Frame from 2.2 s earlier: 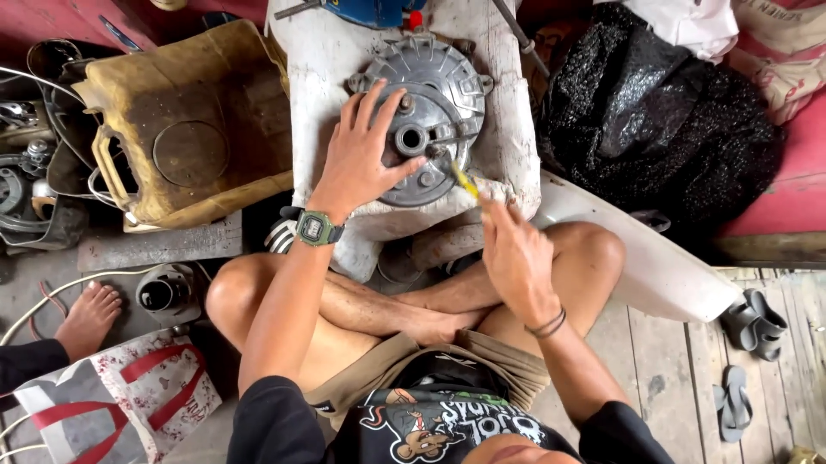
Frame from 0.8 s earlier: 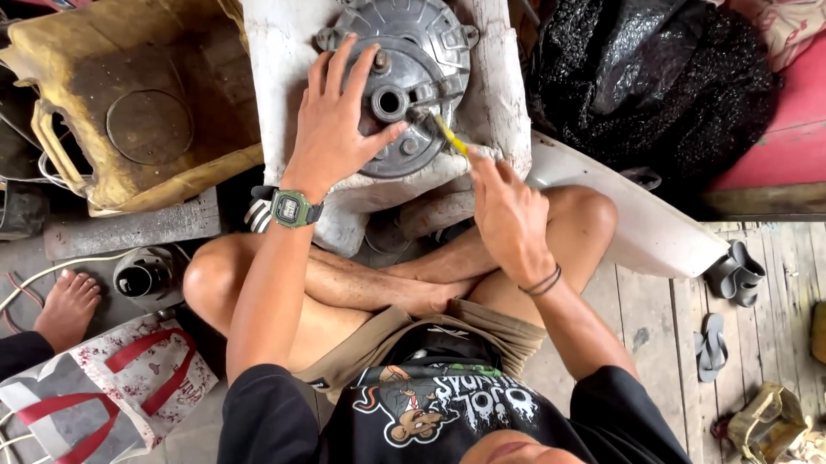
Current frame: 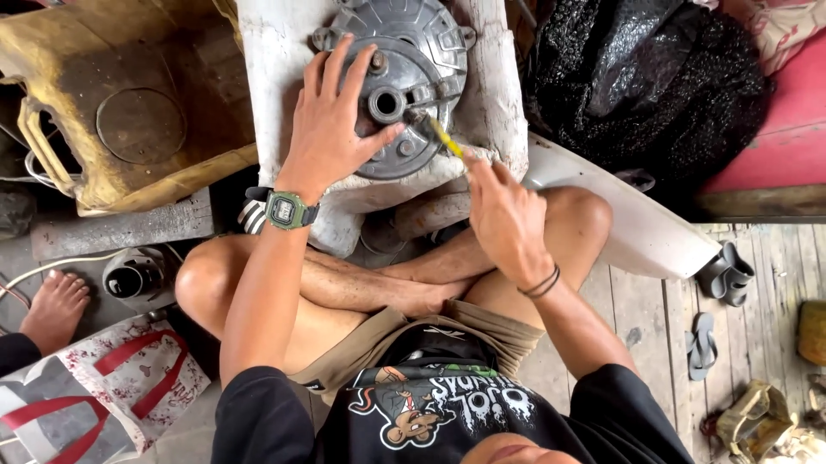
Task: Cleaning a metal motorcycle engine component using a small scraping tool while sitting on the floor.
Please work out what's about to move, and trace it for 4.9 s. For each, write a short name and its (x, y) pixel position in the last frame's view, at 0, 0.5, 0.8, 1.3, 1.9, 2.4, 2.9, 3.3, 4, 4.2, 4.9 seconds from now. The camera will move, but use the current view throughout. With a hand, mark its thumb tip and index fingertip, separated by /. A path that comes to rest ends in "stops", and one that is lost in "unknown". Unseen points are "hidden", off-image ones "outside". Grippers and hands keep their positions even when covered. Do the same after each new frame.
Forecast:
yellow-handled small brush: (457, 151) (483, 138) (484, 99) (489, 91) (490, 86) (479, 115) (485, 101) (485, 103) (490, 91) (483, 114) (495, 96)
right hand: (473, 172)/(472, 156) (467, 145)/(482, 139) (464, 96)/(491, 98) (473, 85)/(483, 98) (474, 82)/(482, 91) (454, 114)/(470, 128) (467, 92)/(480, 113) (459, 97)/(471, 111) (474, 78)/(479, 96) (453, 110)/(465, 128) (463, 105)/(484, 109)

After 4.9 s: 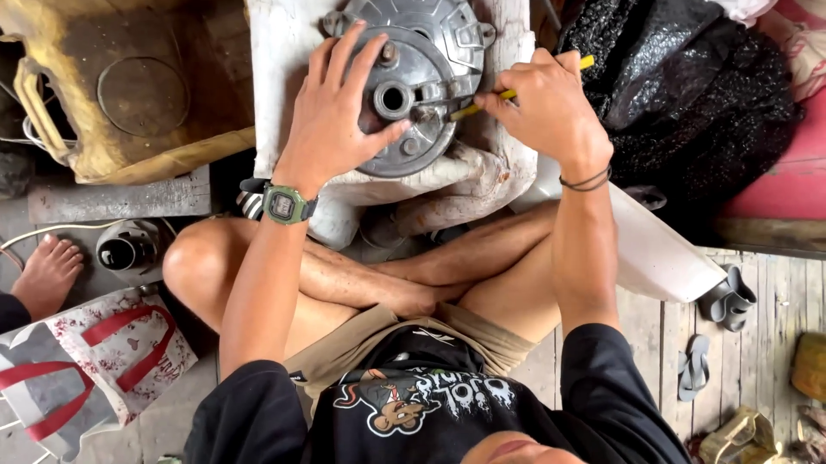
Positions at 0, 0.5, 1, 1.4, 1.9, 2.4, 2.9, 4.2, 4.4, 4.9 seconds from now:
yellow-handled small brush: (514, 92) (512, 95) (509, 110) (501, 123) (510, 121) (502, 132) (508, 124) (508, 126) (505, 131) (503, 139)
right hand: (479, 98)/(500, 104) (470, 113)/(493, 111) (455, 123)/(479, 123) (454, 134)/(477, 135) (461, 120)/(481, 126) (457, 138)/(482, 141) (462, 121)/(482, 131) (467, 120)/(484, 130) (463, 126)/(477, 136) (461, 133)/(482, 137)

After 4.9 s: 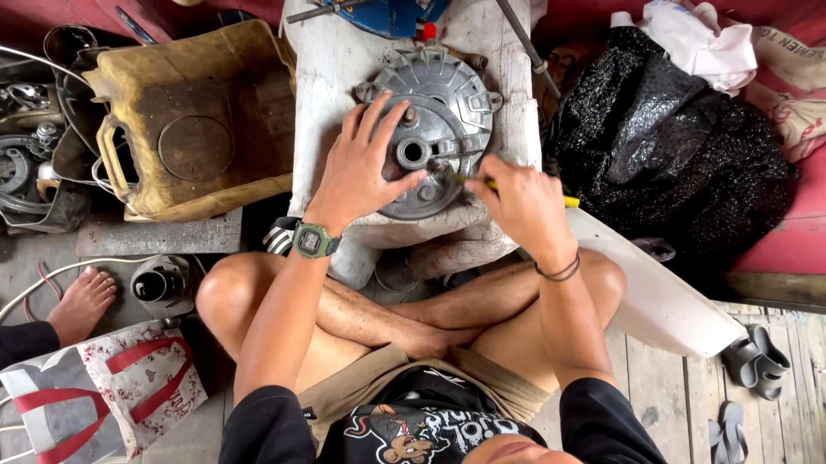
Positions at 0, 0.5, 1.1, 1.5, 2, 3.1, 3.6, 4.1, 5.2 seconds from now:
yellow-handled small brush: (508, 188) (507, 182) (514, 181) (516, 179) (511, 198) (511, 193) (515, 188) (496, 212) (501, 209)
left hand: (425, 173)/(406, 103) (416, 175)/(435, 130) (423, 177)/(430, 121) stops
right hand: (472, 182)/(490, 186) (469, 175)/(487, 179) (472, 179)/(489, 183) (477, 174)/(496, 175) (470, 198)/(488, 197) (472, 188)/(489, 190) (481, 173)/(499, 180) (456, 208)/(470, 212) (463, 201)/(479, 204)

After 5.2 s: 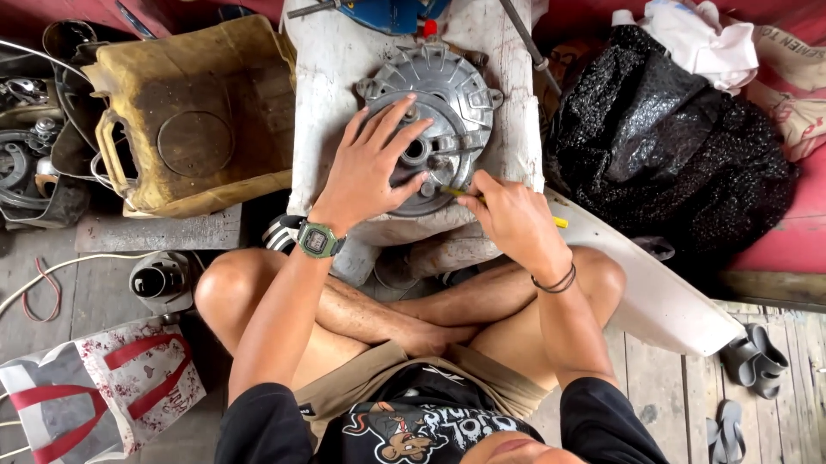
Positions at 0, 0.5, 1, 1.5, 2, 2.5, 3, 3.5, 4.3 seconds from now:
yellow-handled small brush: (501, 206) (511, 186) (508, 191) (502, 202) (514, 181) (501, 204) (509, 177) (520, 153) (519, 162)
right hand: (462, 199)/(478, 202) (474, 172)/(488, 183) (470, 181)/(484, 184) (465, 192)/(476, 198) (480, 169)/(497, 174) (464, 194)/(476, 199) (470, 174)/(484, 183) (474, 159)/(492, 156) (462, 160)/(490, 163)

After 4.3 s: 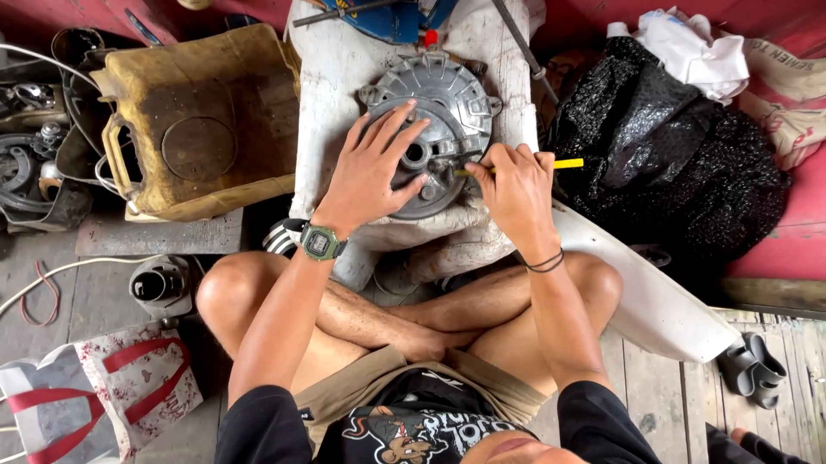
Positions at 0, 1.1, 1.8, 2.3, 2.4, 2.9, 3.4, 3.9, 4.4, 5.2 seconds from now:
yellow-handled small brush: (516, 169) (506, 204) (503, 208) (514, 179) (517, 181) (500, 204) (514, 188) (521, 179) (516, 200) (511, 201)
right hand: (462, 166)/(489, 169) (462, 191)/(475, 196) (461, 206)/(471, 205) (475, 173)/(488, 177) (473, 178)/(483, 180) (459, 208)/(467, 206) (465, 192)/(480, 193) (482, 173)/(493, 177) (470, 191)/(489, 198) (472, 190)/(489, 196)

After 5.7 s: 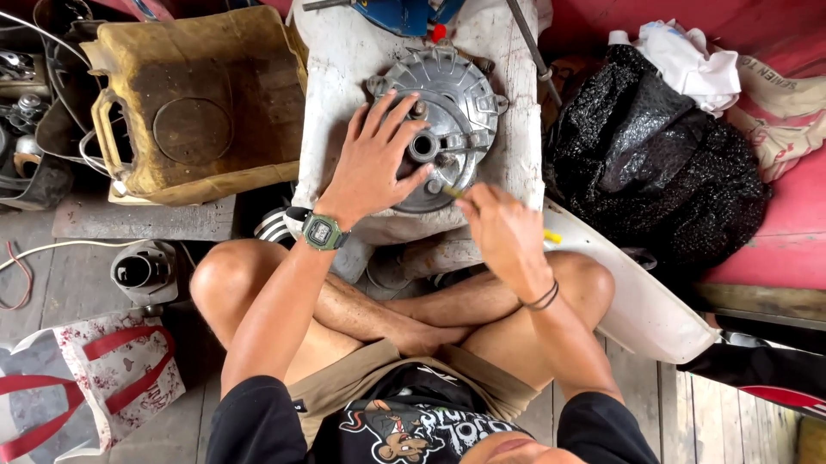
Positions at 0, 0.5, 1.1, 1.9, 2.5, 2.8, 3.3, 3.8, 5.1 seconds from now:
yellow-handled small brush: (498, 213) (501, 217) (508, 194) (508, 189) (498, 222) (505, 201) (499, 221) (495, 226) (501, 214)
right hand: (462, 197)/(480, 206) (464, 198)/(477, 201) (478, 173)/(488, 177) (478, 166)/(489, 173) (468, 200)/(479, 202) (475, 176)/(486, 185) (469, 194)/(481, 206) (464, 204)/(475, 209) (469, 190)/(478, 202)

